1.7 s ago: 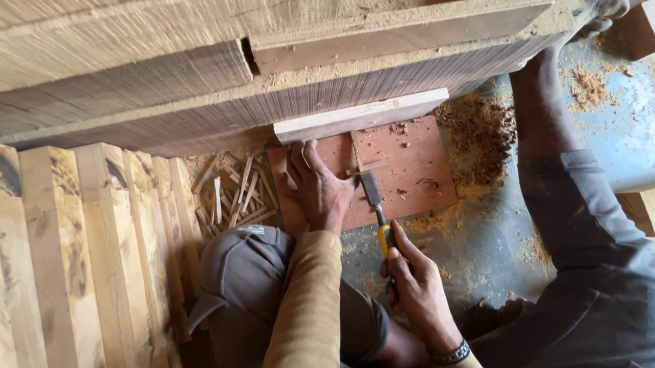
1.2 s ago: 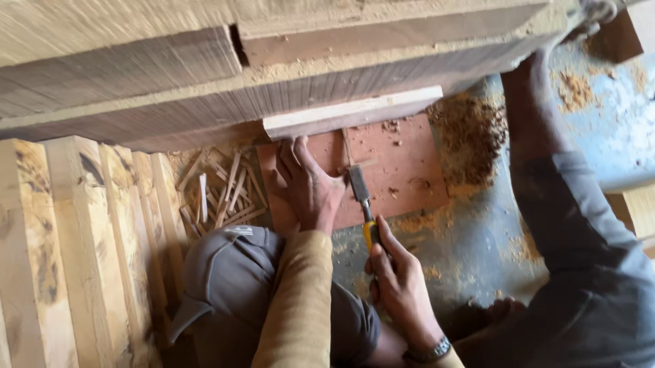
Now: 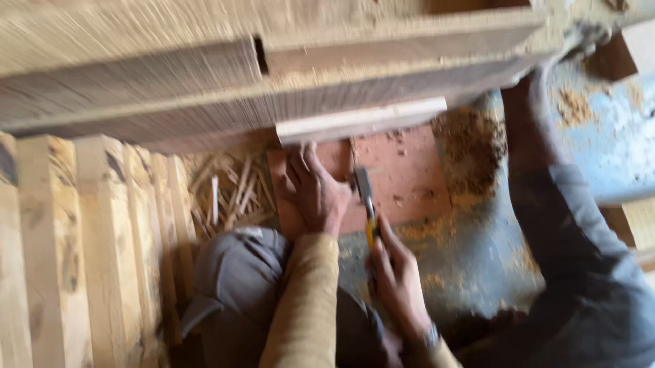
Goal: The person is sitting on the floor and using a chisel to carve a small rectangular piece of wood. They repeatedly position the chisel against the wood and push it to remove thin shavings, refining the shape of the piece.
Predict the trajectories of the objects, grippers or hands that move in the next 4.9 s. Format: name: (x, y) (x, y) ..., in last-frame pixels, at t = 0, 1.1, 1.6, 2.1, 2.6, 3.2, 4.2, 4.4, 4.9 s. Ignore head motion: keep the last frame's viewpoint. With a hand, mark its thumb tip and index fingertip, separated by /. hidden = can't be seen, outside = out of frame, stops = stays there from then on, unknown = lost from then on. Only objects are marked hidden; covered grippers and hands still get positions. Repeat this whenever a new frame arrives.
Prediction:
chisel with yellow and black handle: (372, 225) (401, 238) (382, 234) (376, 213) (376, 226) (369, 208) (375, 207) (378, 207) (404, 204)
left hand: (352, 171)/(311, 146) (367, 189)/(342, 179) (365, 183)/(333, 158) (359, 178)/(330, 157) (357, 181)/(325, 154) (352, 182)/(325, 157) (367, 186)/(325, 153) (368, 187)/(325, 155) (359, 182)/(346, 182)
right hand: (376, 242)/(378, 215) (411, 260)/(411, 235) (391, 259)/(392, 231) (382, 230)/(381, 209) (384, 246)/(383, 221) (377, 225)/(375, 202) (382, 218)/(378, 195) (384, 219)/(379, 196) (412, 217)/(409, 190)

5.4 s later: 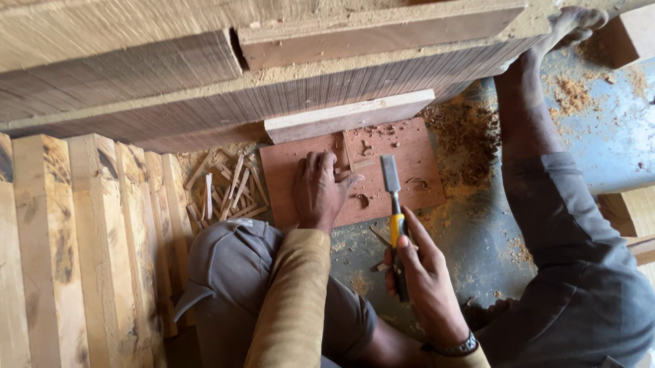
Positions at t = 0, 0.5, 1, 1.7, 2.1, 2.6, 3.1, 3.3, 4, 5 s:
chisel with yellow and black handle: (397, 218) (372, 226) (365, 197) (366, 182) (429, 210) (421, 205) (404, 208) (400, 213) (368, 225) (394, 223)
small carved wooden stick: (348, 149) (348, 149) (348, 149) (348, 149) (345, 141) (355, 164) (352, 155) (352, 155) (352, 155) (345, 150)
left hand: (360, 179)/(332, 164) (345, 172)/(328, 150) (347, 166)/(326, 150) (353, 166)/(332, 144) (338, 151)/(332, 145) (347, 147)/(337, 149) (359, 187)/(330, 151) (362, 187)/(330, 152) (347, 172)/(324, 152) (352, 168)/(334, 144)
right hand: (402, 238)/(403, 210) (379, 243)/(378, 217) (372, 210)/(371, 186) (373, 191)/(370, 170) (437, 228)/(436, 198) (428, 222)/(427, 195) (413, 223)/(409, 197) (407, 227)/(404, 201) (373, 243)/(373, 215) (400, 238)/(402, 213)

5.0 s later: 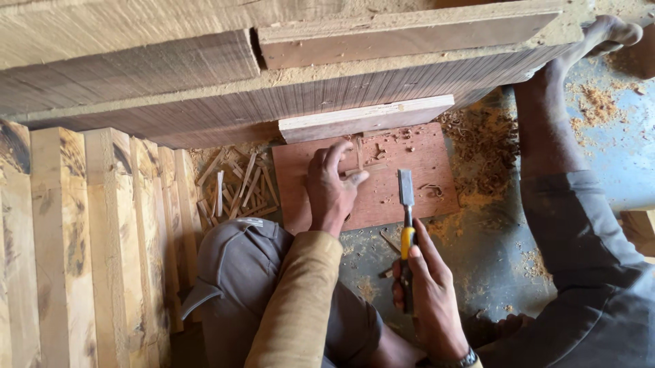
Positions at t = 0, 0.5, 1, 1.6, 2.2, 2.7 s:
chisel with yellow and black handle: (407, 231) (418, 227) (413, 225) (422, 225) (437, 225) (444, 225)
small carved wooden stick: (359, 153) (351, 149) (360, 152) (527, 133) (496, 124) (496, 124)
small flat wooden strip: (366, 169) (366, 169) (366, 169) (396, 143) (481, 180) (481, 180)
left hand: (366, 172)/(348, 147) (342, 159)/(335, 151) (354, 167)/(346, 169) (370, 152)/(365, 158) (367, 171)/(370, 161) (376, 184)/(385, 178)
right hand: (413, 247)/(416, 221) (423, 245)/(423, 215) (419, 243)/(419, 215) (427, 243)/(429, 215) (443, 242)/(443, 213) (448, 242)/(449, 215)

